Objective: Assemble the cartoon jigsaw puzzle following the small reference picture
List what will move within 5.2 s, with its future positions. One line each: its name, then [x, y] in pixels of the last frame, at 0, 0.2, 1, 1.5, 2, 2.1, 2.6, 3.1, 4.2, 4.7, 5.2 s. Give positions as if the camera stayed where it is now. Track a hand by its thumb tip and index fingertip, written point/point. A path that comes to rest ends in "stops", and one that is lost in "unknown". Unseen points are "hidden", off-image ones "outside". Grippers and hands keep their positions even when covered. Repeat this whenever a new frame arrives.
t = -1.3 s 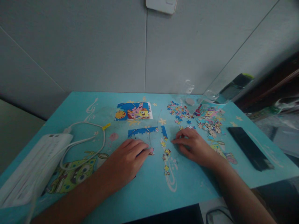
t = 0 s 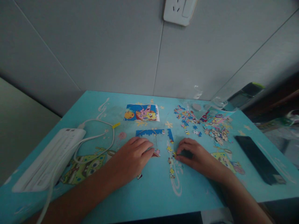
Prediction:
yellow puzzle piece with dark edge: [173, 153] [173, 153] [174, 154] [168, 153] [165, 153] [163, 153] [162, 153] [167, 153] [169, 153] stops
left hand: [152, 155]/[156, 153] [151, 155]/[156, 153] [152, 156]/[155, 153] [152, 158]/[157, 154] [154, 159]/[159, 154] [154, 158]/[159, 153] [152, 160]/[157, 156] [152, 160]/[159, 155] [146, 150]/[151, 146] [147, 150]/[152, 148] [151, 154]/[154, 151]
right hand: [178, 158]/[178, 156] [179, 158]/[174, 152] [179, 157]/[174, 152] [170, 158]/[170, 152] [168, 157]/[168, 151] [166, 158]/[167, 152] [165, 158]/[164, 152] [169, 157]/[169, 152] [176, 183]/[171, 172] [176, 182]/[171, 176] [176, 182]/[171, 177]

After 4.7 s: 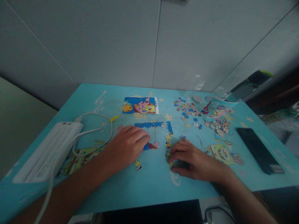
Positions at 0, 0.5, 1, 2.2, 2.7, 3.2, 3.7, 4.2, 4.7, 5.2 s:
yellow cartoon puzzle piece: [171, 164] [171, 166] [167, 143] [166, 145] [166, 146] [166, 146] [165, 145] [168, 145] stops
small yellow patterned puzzle piece: hidden hidden hidden hidden hidden hidden hidden [169, 139] [172, 140] [182, 144]
left hand: [145, 143]/[150, 141] [149, 147]/[153, 144] [155, 154]/[161, 150] [160, 158]/[166, 152] [160, 158]/[166, 152] [160, 158]/[166, 152] [146, 144]/[152, 140] [143, 140]/[147, 136] [145, 141]/[149, 138] [141, 140]/[146, 137]
right hand: [175, 172]/[170, 167] [175, 173]/[170, 168] [170, 149]/[167, 141] [171, 150]/[171, 145] [171, 150]/[170, 145] [171, 150]/[167, 146] [171, 152]/[166, 148] [181, 139]/[173, 135] [181, 143]/[173, 143] [190, 145]/[185, 148]

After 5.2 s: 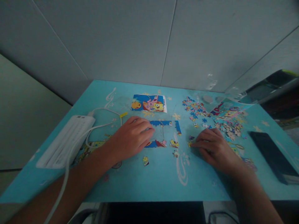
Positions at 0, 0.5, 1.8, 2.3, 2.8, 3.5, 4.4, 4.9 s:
yellow and navy puzzle piece: [146, 161] [146, 161] [179, 144] stops
small yellow patterned puzzle piece: [190, 144] [190, 144] [190, 144] [190, 144] [190, 144] [191, 144] [196, 140] [169, 140]
left hand: [150, 137]/[154, 134] [152, 138]/[155, 136] [173, 153]/[179, 149] [172, 154]/[179, 149] [171, 153]/[178, 150] [172, 154]/[179, 150] [173, 154]/[179, 150] [163, 142]/[168, 144]
right hand: [199, 146]/[193, 148] [150, 167]/[146, 156] [184, 147]/[182, 142] [186, 151]/[181, 148] [199, 142]/[194, 138] [194, 146]/[193, 143] [200, 139]/[192, 138] [175, 144]/[167, 142]

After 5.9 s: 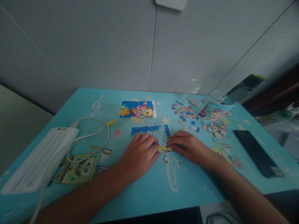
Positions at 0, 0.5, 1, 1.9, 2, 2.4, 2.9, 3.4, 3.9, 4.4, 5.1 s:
bright yellow puzzle piece: hidden hidden [166, 147] [167, 150] [168, 150] [167, 148] [167, 149] [175, 138] [171, 142] stops
left hand: [160, 153]/[161, 149] [161, 150]/[159, 150] [163, 162]/[170, 158] [165, 153]/[165, 151] [164, 152]/[165, 150] [164, 153]/[164, 149] [163, 150]/[163, 150] [170, 168]/[172, 154] [171, 174]/[172, 154] stops
right hand: [171, 147]/[166, 147] [177, 139]/[173, 139] [172, 159]/[165, 153] [171, 151]/[165, 146] [171, 151]/[165, 146] [170, 150]/[169, 147] [170, 150]/[170, 155] [178, 138]/[179, 143] [174, 142]/[175, 146] [172, 144]/[173, 142] [172, 143]/[171, 140]

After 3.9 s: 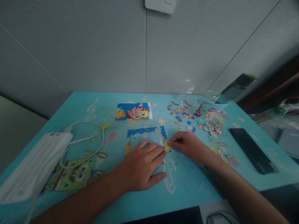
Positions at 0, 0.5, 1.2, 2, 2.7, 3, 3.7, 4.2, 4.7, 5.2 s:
left hand: [167, 175]/[168, 155] [167, 174]/[168, 155] [166, 174]/[168, 156] [166, 174]/[167, 157] [165, 172]/[167, 156] [165, 171]/[167, 156] [164, 167]/[166, 154] [163, 168]/[166, 155] [165, 170]/[166, 155] [162, 167]/[167, 154]
right hand: [170, 143]/[171, 147] [169, 144]/[170, 143] [168, 144]/[167, 141] [172, 143]/[170, 145] [171, 151]/[171, 149] [170, 151]/[171, 150] [170, 150]/[170, 147] [169, 150]/[168, 151] [167, 144]/[161, 136] [167, 145]/[161, 137]

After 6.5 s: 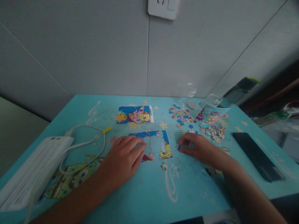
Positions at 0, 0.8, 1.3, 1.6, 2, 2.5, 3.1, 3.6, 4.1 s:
blue and white puzzle piece: [178, 147] [178, 146] [180, 146] [176, 141] [166, 151] [165, 148] [164, 149] [159, 154] [164, 148]
left hand: [142, 152]/[147, 147] [143, 153]/[148, 148] [143, 154]/[149, 150] [144, 153]/[149, 149] [146, 158]/[152, 155] [148, 159]/[153, 158] [147, 158]/[153, 157] [148, 160]/[153, 157] [149, 162]/[153, 159]
right hand: [181, 148]/[180, 146] [182, 148]/[176, 143] [182, 146]/[179, 146] [179, 141]/[175, 141] [168, 152]/[165, 151] [168, 148]/[165, 146] [167, 150]/[164, 147] [164, 156]/[158, 153] [170, 149]/[165, 146]

